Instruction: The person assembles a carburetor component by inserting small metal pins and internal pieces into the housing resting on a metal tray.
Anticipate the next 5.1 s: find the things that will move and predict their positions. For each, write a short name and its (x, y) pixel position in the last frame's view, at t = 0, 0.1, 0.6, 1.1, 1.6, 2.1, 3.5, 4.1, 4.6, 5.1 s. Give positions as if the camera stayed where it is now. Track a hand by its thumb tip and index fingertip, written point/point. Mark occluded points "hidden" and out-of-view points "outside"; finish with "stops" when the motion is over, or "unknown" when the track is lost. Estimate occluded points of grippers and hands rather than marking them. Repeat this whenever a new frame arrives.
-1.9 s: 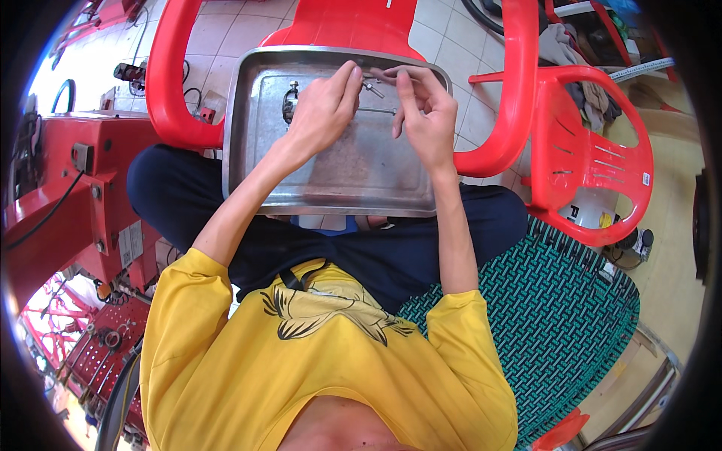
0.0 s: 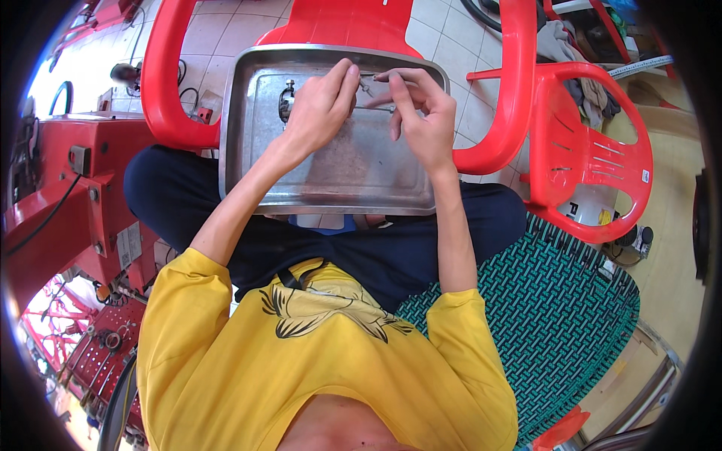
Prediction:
short silver bolt with nut: (367, 88) (369, 90) (369, 83) (380, 82) (389, 76) (395, 74) (389, 77) stops
left hand: (356, 72)/(353, 85) (357, 72)/(353, 85) (360, 71)/(355, 83) (361, 69)/(357, 90) (377, 81)/(375, 78) (382, 93)/(378, 73) (380, 91)/(382, 90) (380, 88)/(379, 88) (376, 84)/(373, 82) (377, 81)/(371, 74)
right hand: (391, 79)/(383, 82) (403, 72)/(394, 73) (374, 83)/(370, 85) (372, 88)/(383, 75) (387, 81)/(396, 72) stops

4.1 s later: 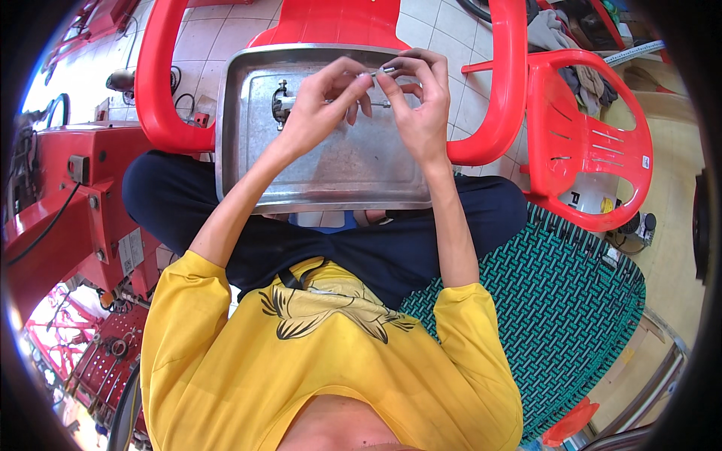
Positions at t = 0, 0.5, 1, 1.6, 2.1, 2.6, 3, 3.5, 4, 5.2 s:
short silver bolt with nut: (380, 72) (378, 73) (380, 74) (374, 75) (377, 74) (375, 74) (373, 77) (377, 75) (368, 78) (360, 80)
left hand: (369, 82)/(370, 83) (365, 78)/(363, 77) (366, 75)/(360, 69) (373, 91)/(363, 78) (366, 78)/(364, 74) (367, 80)/(366, 82) (364, 80)/(364, 78) (364, 76)/(366, 81) (353, 68)/(362, 95) (353, 68)/(360, 95)
right hand: (377, 77)/(385, 68) (377, 79)/(386, 68) (379, 77)/(390, 67) (378, 79)/(388, 68) (379, 78)/(390, 67) (379, 78)/(391, 68) (378, 78)/(390, 68) (378, 79)/(389, 69) (371, 84)/(379, 69) (355, 103)/(376, 61)

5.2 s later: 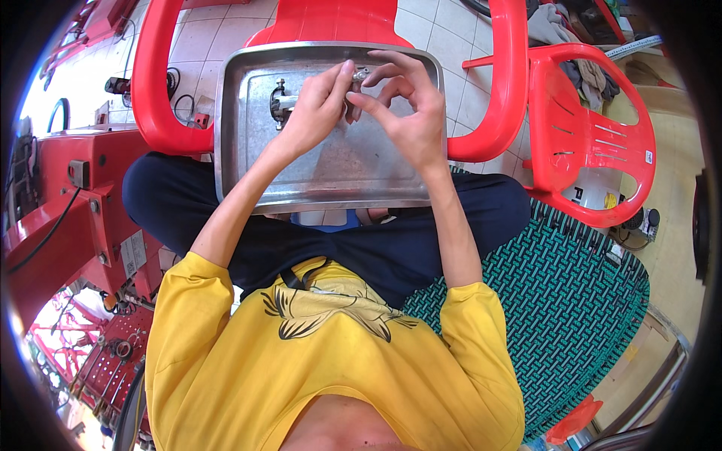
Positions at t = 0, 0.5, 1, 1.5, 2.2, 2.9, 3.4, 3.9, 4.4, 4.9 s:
left hand: (351, 65)/(359, 92) (355, 69)/(363, 90) (355, 70)/(364, 89) (355, 69)/(360, 92) (356, 70)/(360, 98) (356, 72)/(362, 95) (355, 72)/(363, 89) (358, 76)/(364, 91) (349, 60)/(353, 70) (328, 75)/(325, 65)
right hand: (353, 100)/(373, 57) (347, 114)/(366, 61) (346, 113)/(365, 58) (351, 110)/(377, 51) (352, 110)/(376, 50) (351, 115)/(380, 49) (347, 120)/(364, 65) (344, 125)/(359, 66) (382, 77)/(404, 51) (386, 82)/(390, 68)

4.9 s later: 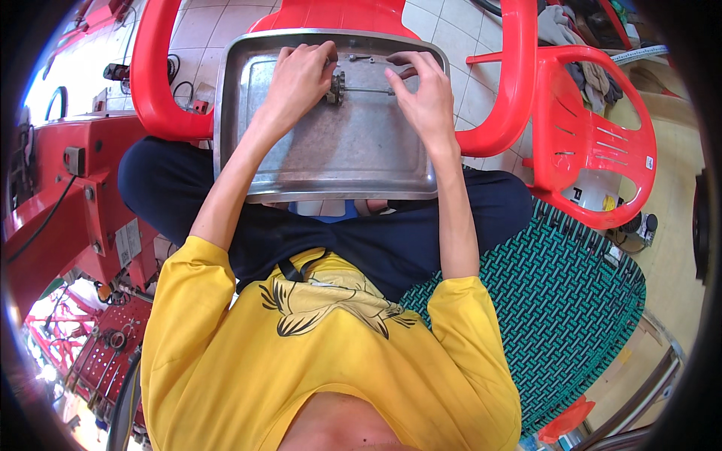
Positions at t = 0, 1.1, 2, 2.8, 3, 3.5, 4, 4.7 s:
left hand: (332, 63)/(330, 53) (325, 49)/(323, 39) (362, 57)/(348, 38) (346, 41)/(329, 30) (343, 42)/(328, 33) (346, 45)/(332, 35) (354, 74)/(356, 62) (354, 65)/(354, 53)
right hand: (391, 73)/(396, 59) (397, 66)/(401, 52) (384, 76)/(392, 69) (377, 67)/(375, 53) (360, 65)/(360, 50) (367, 75)/(376, 64) (371, 77)/(380, 65) (368, 59)/(367, 61)

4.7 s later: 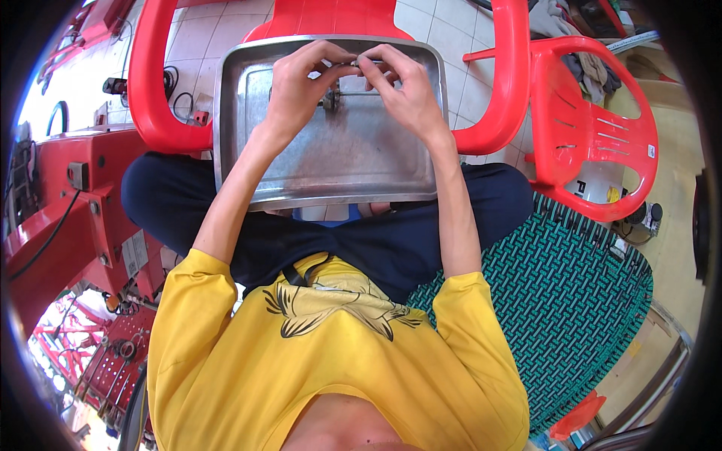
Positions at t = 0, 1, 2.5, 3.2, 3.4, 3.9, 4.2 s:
short steel bolt with nut: (361, 63) (369, 58) (358, 53) (354, 59) (354, 54) (355, 54) (358, 46)
left hand: (348, 70)/(347, 58) (355, 60)/(355, 70) (337, 46)/(346, 68) (339, 48)/(345, 71) (335, 45)/(342, 66) (349, 48)/(345, 60) (348, 48)/(340, 53)
right hand: (361, 64)/(361, 66) (363, 62)/(367, 53) (357, 64)/(370, 35) (359, 65)/(364, 47) (367, 56)/(373, 51) (359, 64)/(348, 72) (365, 59)/(355, 68)

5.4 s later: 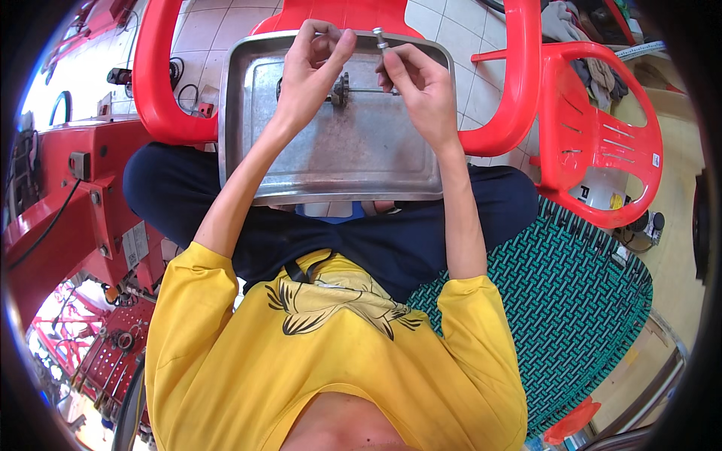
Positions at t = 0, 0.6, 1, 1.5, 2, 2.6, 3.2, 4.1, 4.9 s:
short steel bolt with nut: (381, 41) (373, 48) (380, 59) (380, 56) (386, 57) (386, 55) (385, 58) (379, 56) (376, 54)
left hand: (353, 40)/(338, 40) (359, 46)/(356, 56) (363, 49)/(359, 66) (368, 56)/(364, 59) (368, 56)/(366, 60) (368, 53)/(369, 64) (369, 55)/(369, 66) (368, 56)/(368, 67) (359, 48)/(364, 60)
right hand: (381, 57)/(373, 63) (385, 53)/(382, 65) (393, 53)/(382, 67) (387, 53)/(383, 53) (397, 48)/(388, 47) (378, 58)/(381, 50) (379, 55)/(384, 48) (380, 58)/(383, 54) (403, 44)/(385, 55)

